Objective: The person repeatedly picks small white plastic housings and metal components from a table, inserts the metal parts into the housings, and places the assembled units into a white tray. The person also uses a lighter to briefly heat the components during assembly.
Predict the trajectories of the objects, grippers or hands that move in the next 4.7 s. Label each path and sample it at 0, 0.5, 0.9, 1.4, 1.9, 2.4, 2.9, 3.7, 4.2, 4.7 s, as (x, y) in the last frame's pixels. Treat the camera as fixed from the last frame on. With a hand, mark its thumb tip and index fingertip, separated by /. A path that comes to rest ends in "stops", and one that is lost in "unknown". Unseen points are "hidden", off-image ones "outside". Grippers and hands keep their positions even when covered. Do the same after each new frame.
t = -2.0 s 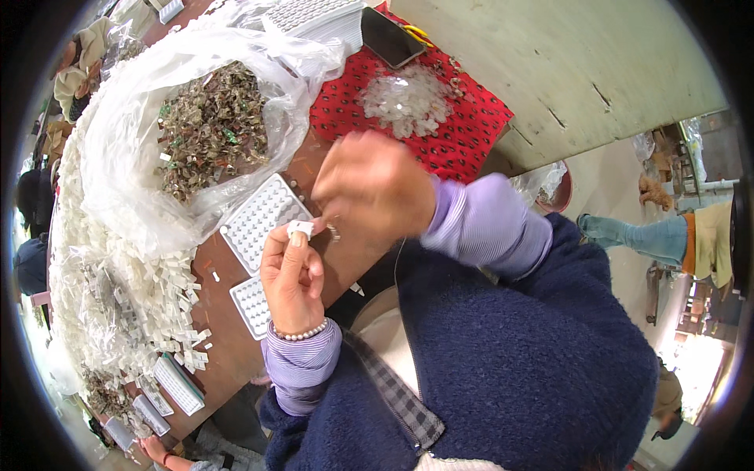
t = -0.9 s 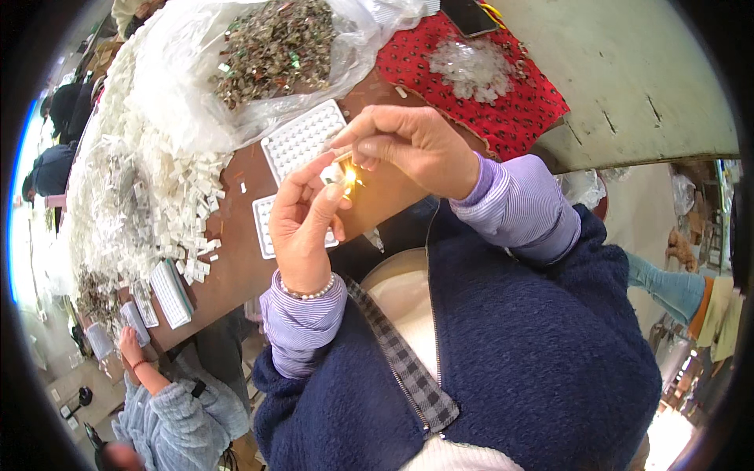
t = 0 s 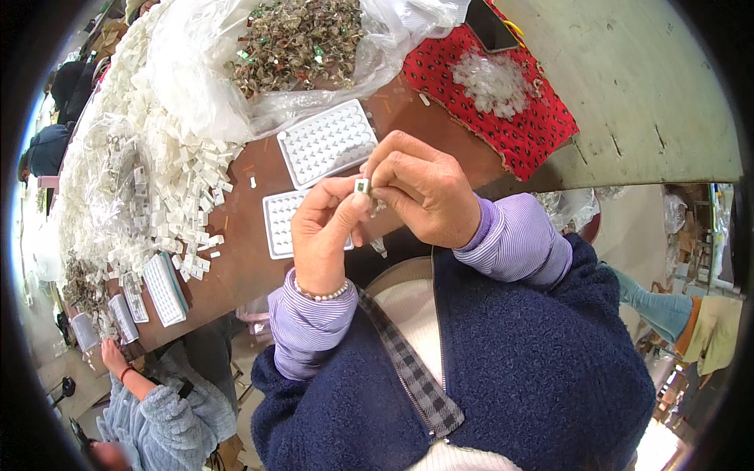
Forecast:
small white plastic housing: (362, 186) (297, 185) hidden hidden hidden hidden hidden hidden hidden hidden
small white plastic housing: hidden hidden hidden hidden hidden hidden (243, 186) (289, 194) (309, 210) (312, 197)
small green circuit board with LED wire: hidden hidden (400, 108) (387, 185) (351, 188) (332, 202) (284, 201) (318, 198) (318, 226) (324, 200)
left hand: (357, 197)/(363, 187) (279, 183)/(302, 169) (338, 180)/(353, 185) (361, 192)/(358, 179) (330, 200)/(327, 189) (234, 183)/(216, 192) (247, 199)/(239, 199) (301, 214)/(290, 201) (323, 231)/(308, 223) (315, 203)/(319, 195)
right hand: (379, 186)/(385, 187) (341, 70)/(353, 63) (420, 109)/(420, 108) (396, 191)/(398, 184) (380, 190)/(377, 174) (343, 203)/(341, 199) (301, 195)/(303, 194) (334, 202)/(332, 201) (339, 232)/(338, 228) (350, 203)/(353, 195)

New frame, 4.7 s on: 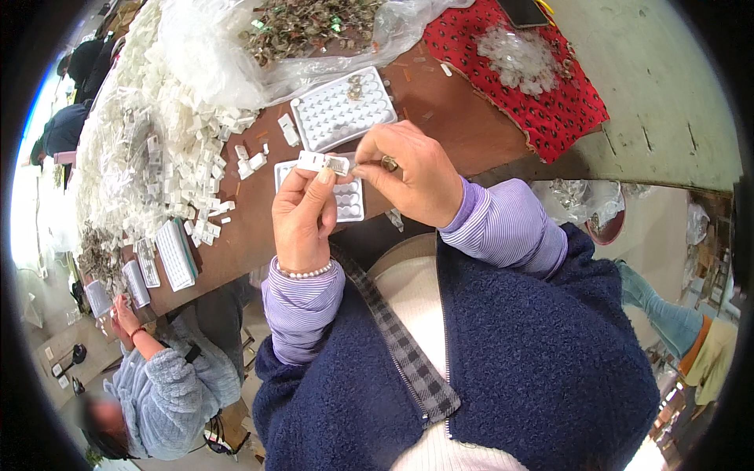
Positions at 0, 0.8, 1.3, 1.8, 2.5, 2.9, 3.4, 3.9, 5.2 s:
white dimpled plastic tray: (343, 108) (343, 108) (343, 108) (343, 108) (334, 115) (336, 114) (367, 88) (306, 195) (307, 181)
small white plastic housing: (323, 164) (264, 137) (294, 131) (273, 128) (263, 136) (212, 187) (315, 161) (226, 176) (263, 149)
small green circuit board with LED wire: (335, 167) (270, 142) (294, 139) (277, 138) (267, 144) hidden hidden hidden hidden
left hand: (325, 170)/(330, 162) (267, 149)/(273, 133) (296, 152)/(297, 134) (275, 147)/(282, 130) (264, 151)/(270, 133) (220, 204)/(221, 180) (308, 178)/(306, 165) (225, 195)/(217, 173) (264, 168)/(268, 151)
right hand: (361, 171)/(365, 164) (310, 101)/(312, 97) (300, 136)/(302, 126) (379, 57)/(369, 53) (375, 135)/(329, 83) (369, 131)/(332, 77) (402, 119)/(376, 56) (341, 229)/(332, 178) (397, 102)/(397, 95)

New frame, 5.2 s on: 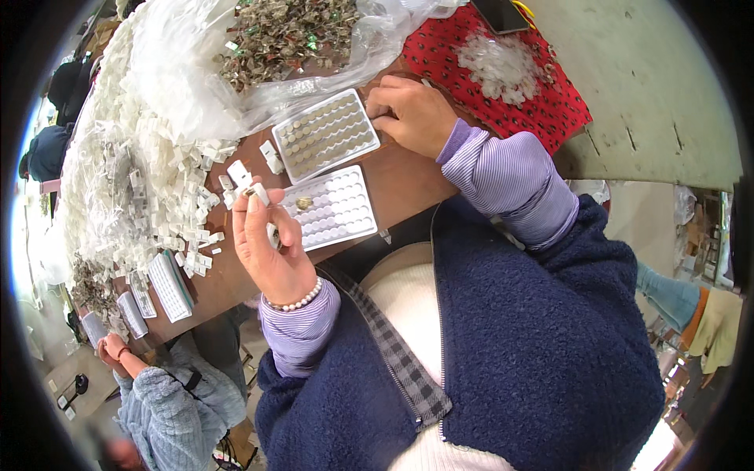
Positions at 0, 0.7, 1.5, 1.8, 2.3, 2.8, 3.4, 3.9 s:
small white plastic housing: (247, 183) (296, 172) (355, 169) (351, 177) (340, 183) (364, 179) (348, 188) (364, 180)
small green circuit board with LED wire: hidden (300, 182) (355, 183) (352, 190) (338, 196) (359, 193) (346, 193) hidden
left hand: (250, 202)/(253, 184) (294, 191)/(303, 170) (361, 195)/(353, 171) (360, 204)/(356, 182) (343, 203)/(344, 185) (368, 207)/(370, 188) (344, 203)/(352, 190) (358, 182)/(359, 176)
right hand: (377, 120)/(377, 113) (378, 101)/(377, 96) (371, 176)/(371, 168) (370, 188)/(371, 179) (360, 194)/(349, 185) (367, 191)/(367, 185) (359, 178)/(354, 166) (376, 196)/(382, 182)

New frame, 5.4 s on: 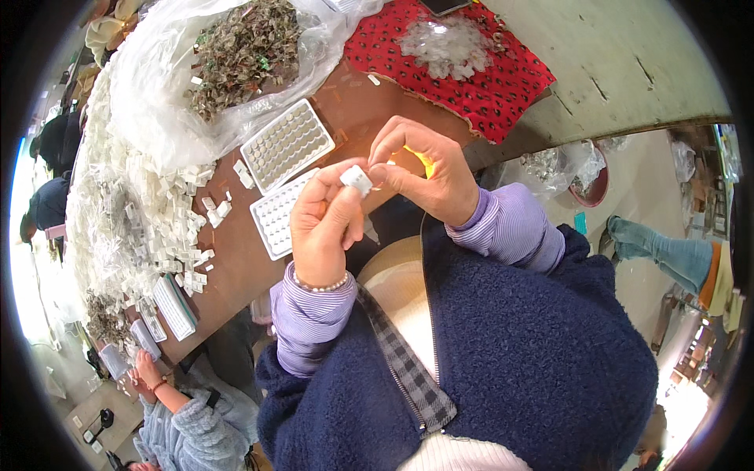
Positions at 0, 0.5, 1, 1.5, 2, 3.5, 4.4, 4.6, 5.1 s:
small white plastic housing: (356, 180) (351, 182) (280, 197) hidden hidden hidden hidden hidden hidden
small white plastic housing: (244, 174) (244, 174) (244, 174) (244, 174) (244, 174) (251, 212) (283, 211) (293, 201) (280, 175)
small green circuit board with LED wire: hidden hidden hidden hidden (302, 184) (278, 214) (304, 209) (308, 205) (282, 184)
left hand: (349, 187)/(354, 165) (349, 191)/(352, 167) (247, 189)/(278, 171) (292, 171)/(302, 153) (298, 197)/(288, 185) (264, 229)/(251, 217) (292, 216)/(289, 210) (301, 211)/(302, 212) (276, 194)/(282, 179)
right hand: (373, 174)/(382, 167) (361, 184)/(367, 177) (281, 66)/(288, 58) (352, 102)/(343, 100) (334, 179)/(321, 169) (293, 216)/(292, 215) (323, 206)/(320, 201) (328, 206)/(326, 202) (333, 138)/(323, 139)

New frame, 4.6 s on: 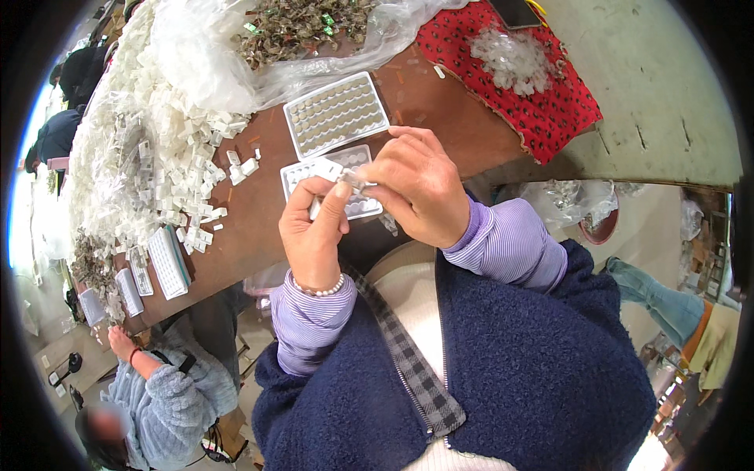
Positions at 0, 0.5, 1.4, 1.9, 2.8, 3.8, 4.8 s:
small white plastic housing: (333, 173) (323, 142) (320, 148) (354, 154) (334, 150) (405, 164) (421, 125)
small green circuit board with LED wire: (351, 180) (325, 152) (325, 159) (355, 170) (338, 163) (402, 166) hidden
left hand: (341, 186)/(340, 186) (317, 162)/(324, 148) (318, 170)/(320, 151) (365, 183)/(359, 164) (342, 171)/(340, 156) (395, 175)/(405, 162) (410, 128)/(413, 117)
right hand: (373, 186)/(374, 181) (387, 118)/(378, 117) (370, 136)/(365, 131) (371, 173)/(355, 158) (383, 110)/(375, 99) (422, 150)/(422, 139) (504, 89)/(506, 86)

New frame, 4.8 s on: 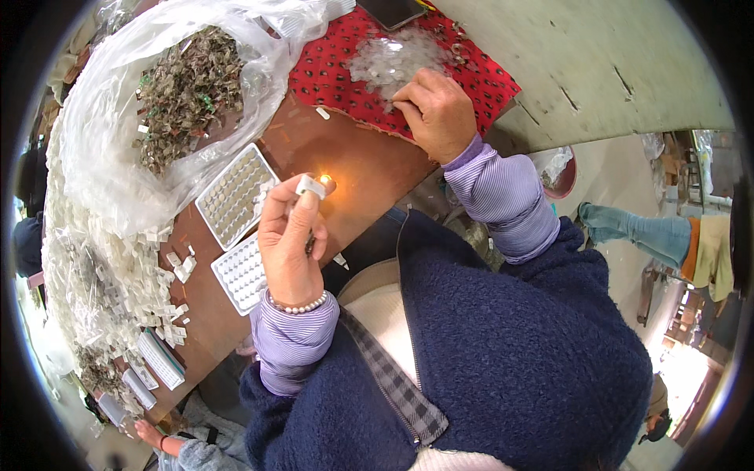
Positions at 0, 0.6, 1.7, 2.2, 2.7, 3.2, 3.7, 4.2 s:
small white plastic housing: (311, 187) (354, 207) (332, 217) (304, 235) (265, 266) hidden hidden hidden
small green circuit board with LED wire: hidden hidden hidden hidden hidden (283, 204) (285, 239) (292, 245)
left hand: (303, 194)/(304, 179) (360, 218)/(354, 198) (315, 216)/(335, 195) (276, 226)/(303, 216) (239, 225)/(264, 215) (290, 213)/(290, 188) (287, 248)/(281, 233) (285, 249)/(277, 250)
right hand: (399, 101)/(401, 96) (367, 197)/(370, 194) (350, 214)/(361, 210) (347, 177)/(335, 162) (246, 111)/(249, 99) (300, 205)/(300, 200) (306, 242)/(283, 231) (308, 246)/(302, 240)

